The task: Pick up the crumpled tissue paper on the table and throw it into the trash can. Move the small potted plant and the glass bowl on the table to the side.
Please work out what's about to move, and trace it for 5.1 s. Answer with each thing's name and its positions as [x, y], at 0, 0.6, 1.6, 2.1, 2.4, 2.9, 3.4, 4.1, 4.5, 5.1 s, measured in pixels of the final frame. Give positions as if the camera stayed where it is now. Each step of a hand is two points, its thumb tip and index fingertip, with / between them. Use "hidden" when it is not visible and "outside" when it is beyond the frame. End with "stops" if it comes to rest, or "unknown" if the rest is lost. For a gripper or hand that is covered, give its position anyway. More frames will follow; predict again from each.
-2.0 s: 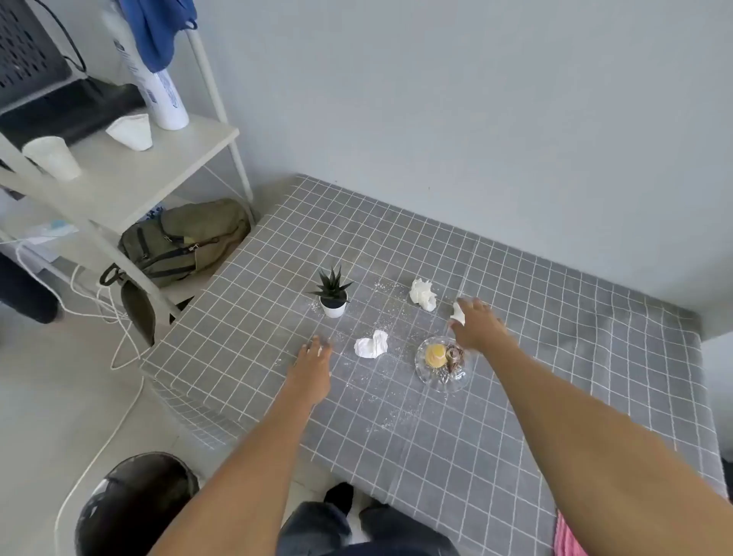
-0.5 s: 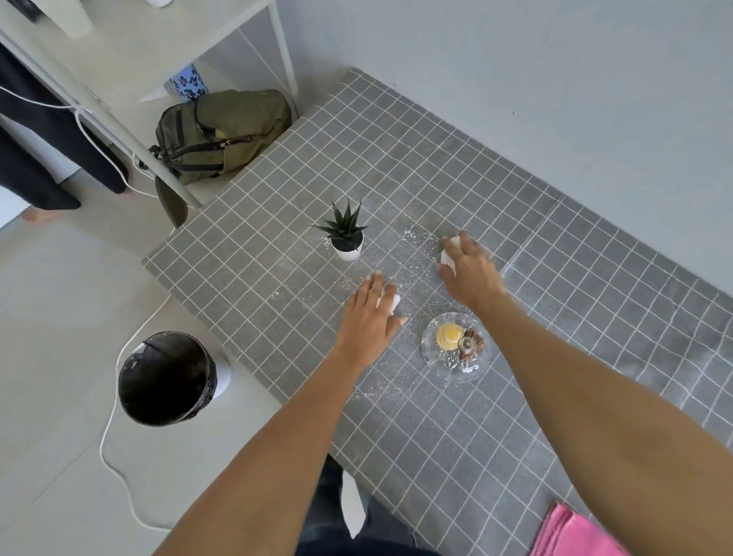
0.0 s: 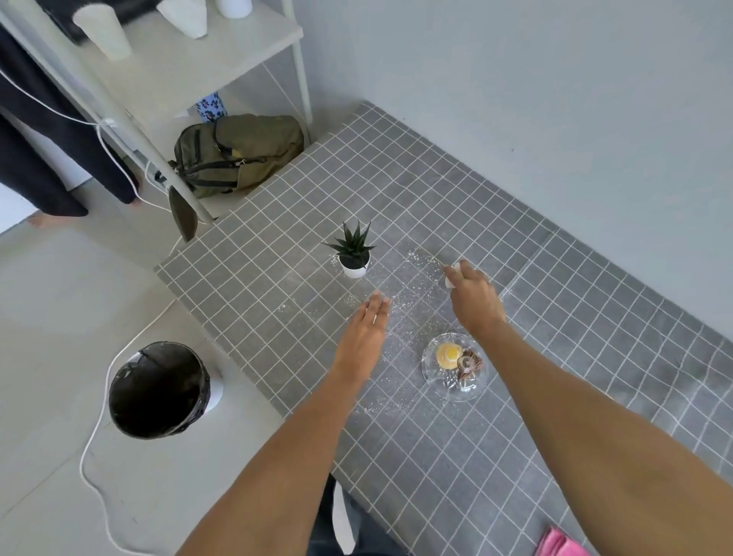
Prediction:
crumpled white tissue: [379, 298] hidden [98, 413] [151, 395] [158, 400] [172, 393] [172, 393] [172, 393] hidden hidden
crumpled white tissue: [450, 279] [349, 312] [125, 382] [169, 381] [160, 384] [160, 384] [160, 384] [160, 384] hidden hidden
crumpled white tissue: [456, 268] hidden [199, 360] [218, 367] [209, 385] [209, 385] [209, 385] [209, 385] hidden hidden
left hand: [369, 331]/[382, 291] [272, 341]/[268, 297] [22, 433]/[17, 402] [100, 400]/[94, 382] [109, 402]/[105, 385] [124, 389]/[113, 372] [78, 388]/[66, 370] outside [21, 307]/[22, 266] [252, 383]/[259, 331]
right hand: [463, 289]/[448, 265] [360, 330]/[341, 296] [88, 399]/[82, 379] [140, 388]/[134, 372] [151, 396]/[142, 367] [156, 382]/[149, 356] [120, 376]/[114, 346] [23, 330]/[27, 286] [116, 329]/[130, 283] [336, 430]/[365, 386]

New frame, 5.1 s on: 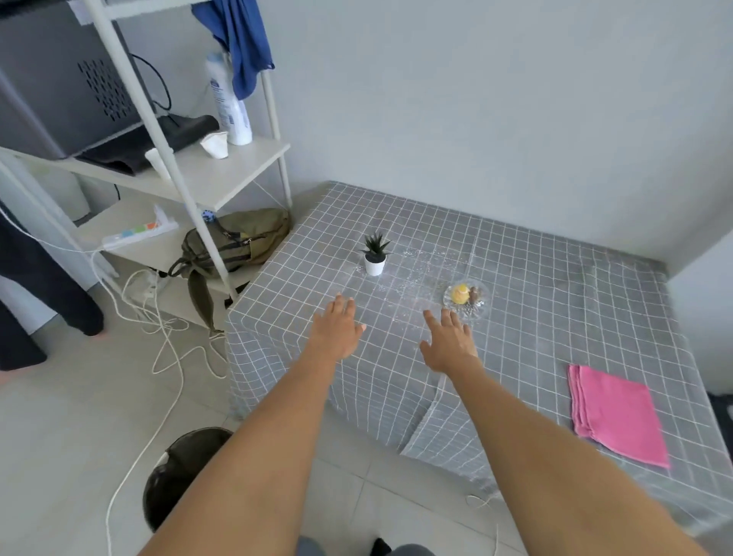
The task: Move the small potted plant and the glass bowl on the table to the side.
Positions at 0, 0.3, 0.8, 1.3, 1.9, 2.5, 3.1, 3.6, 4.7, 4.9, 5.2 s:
small plant in white pot: [374, 257] [374, 257] [374, 257] [374, 257] [376, 256] [375, 256] [351, 248] [310, 249] stops
glass bowl with small items: [464, 298] [464, 298] [464, 298] [464, 298] [463, 295] [464, 296] [445, 277] [378, 235] [335, 229] stops
left hand: [362, 322]/[349, 295] [390, 322]/[378, 295] [384, 297]/[375, 274] [376, 281]/[357, 261] [387, 271]/[368, 254] [384, 268]/[374, 262] [360, 256]/[342, 240] [320, 255]/[295, 243] [322, 251]/[305, 251] [322, 252]/[302, 248] [320, 254]/[295, 247]
right hand: [424, 337]/[429, 304] [452, 338]/[462, 307] [463, 307]/[486, 285] [446, 304]/[483, 284] [440, 299]/[482, 282] [441, 300]/[481, 284] [424, 283]/[462, 264] [362, 251]/[388, 221] [328, 246]/[338, 212] stops

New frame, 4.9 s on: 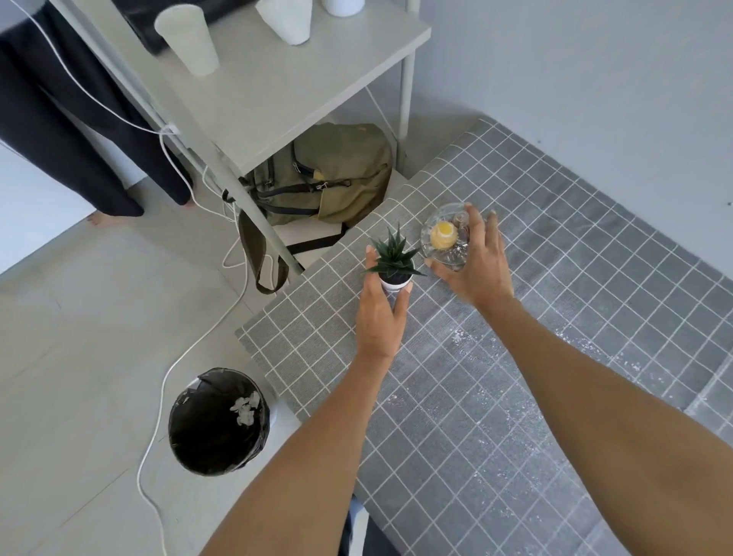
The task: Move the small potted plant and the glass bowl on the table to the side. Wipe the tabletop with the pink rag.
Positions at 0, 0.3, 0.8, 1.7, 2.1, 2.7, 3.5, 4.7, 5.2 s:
pink rag: outside outside outside outside outside outside outside [559, 527] [536, 435]
left hand: [407, 285]/[380, 260] [401, 292]/[367, 259] [433, 361]/[414, 314] outside/[683, 536] outside outside outside [531, 502]/[547, 456] [479, 435]/[516, 403]
right hand: [427, 260]/[468, 203] [432, 264]/[474, 200] [507, 338]/[537, 305] outside outside outside outside outside/[658, 511] [563, 504]/[598, 463]

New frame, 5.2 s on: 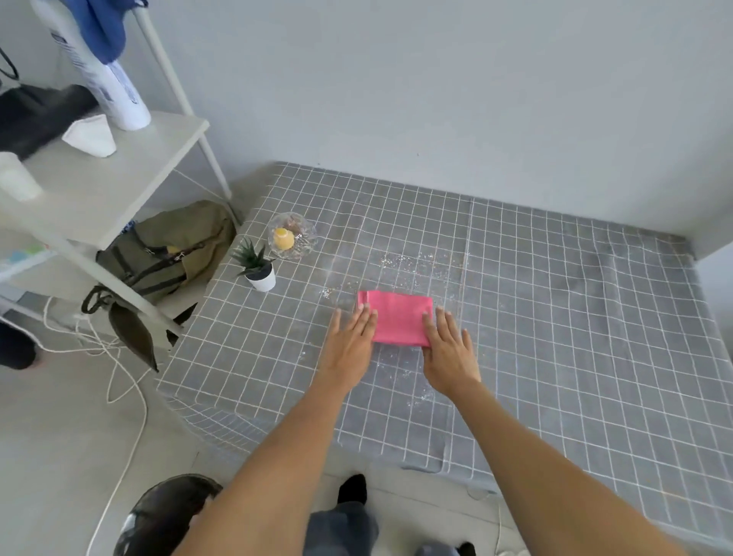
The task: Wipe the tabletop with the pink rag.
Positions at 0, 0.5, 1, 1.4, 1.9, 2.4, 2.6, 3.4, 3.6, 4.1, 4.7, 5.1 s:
pink rag: [396, 318] [388, 331] [385, 328] [385, 325] [415, 330] [415, 333] [399, 340] [370, 364] [353, 364] [317, 371] [290, 363] [352, 367]
left hand: [365, 337]/[373, 303] [356, 342]/[356, 314] [293, 320]/[289, 294] [292, 320]/[289, 295] [293, 320]/[289, 293] [285, 323]/[286, 297] [257, 333]/[260, 306] [248, 335]/[252, 308] stops
right hand: [427, 342]/[430, 308] [419, 354]/[422, 320] [353, 321]/[375, 294] [354, 321]/[380, 292] [396, 320]/[416, 296] [404, 322]/[417, 297] [390, 325]/[408, 303] [369, 353]/[384, 324] [352, 346]/[371, 321] [315, 360]/[329, 331] [287, 353]/[300, 322] [351, 350]/[370, 324]

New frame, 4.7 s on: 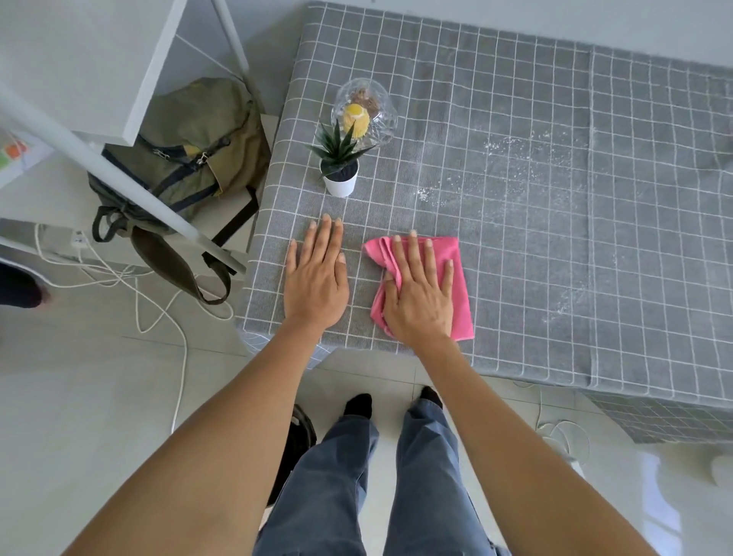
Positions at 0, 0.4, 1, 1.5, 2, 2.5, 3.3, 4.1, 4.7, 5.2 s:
pink rag: [420, 288] [491, 286] [464, 277] [419, 280] [473, 277] [447, 278] [515, 295] [603, 292] [592, 288] [589, 296]
left hand: [336, 255]/[332, 219] [335, 254]/[331, 219] [335, 254]/[331, 219] [336, 255]/[331, 220] [335, 255]/[330, 219] [384, 248]/[380, 214] [444, 261]/[438, 226] stops
right hand: [392, 273]/[401, 235] [464, 264]/[486, 231] [440, 256]/[460, 224] [387, 261]/[406, 226] [442, 253]/[467, 223] [415, 266]/[421, 232] [487, 279]/[495, 246] [576, 267]/[600, 239] [561, 273]/[575, 238] [563, 272]/[584, 242]

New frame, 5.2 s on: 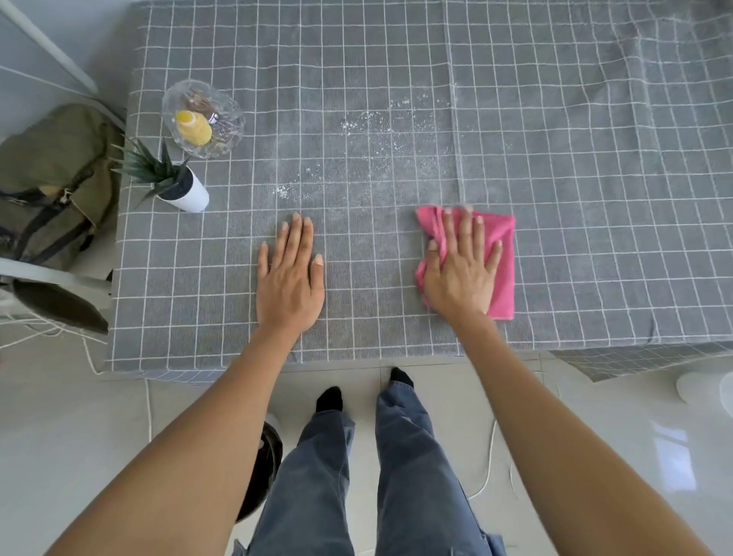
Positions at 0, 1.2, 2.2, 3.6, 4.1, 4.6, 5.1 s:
pink rag: [467, 263] [427, 273] [402, 281] [308, 191] [431, 158] [313, 201] [419, 162]
left hand: [313, 256]/[302, 221] [310, 256]/[301, 221] [309, 257]/[301, 222] [248, 227]/[239, 195] [246, 227]/[237, 194] stops
right hand: [437, 243]/[454, 208] [397, 255]/[415, 218] [370, 279]/[368, 241] [275, 188]/[272, 152] [402, 141]/[415, 109] [278, 198]/[274, 165] [387, 145]/[400, 115]

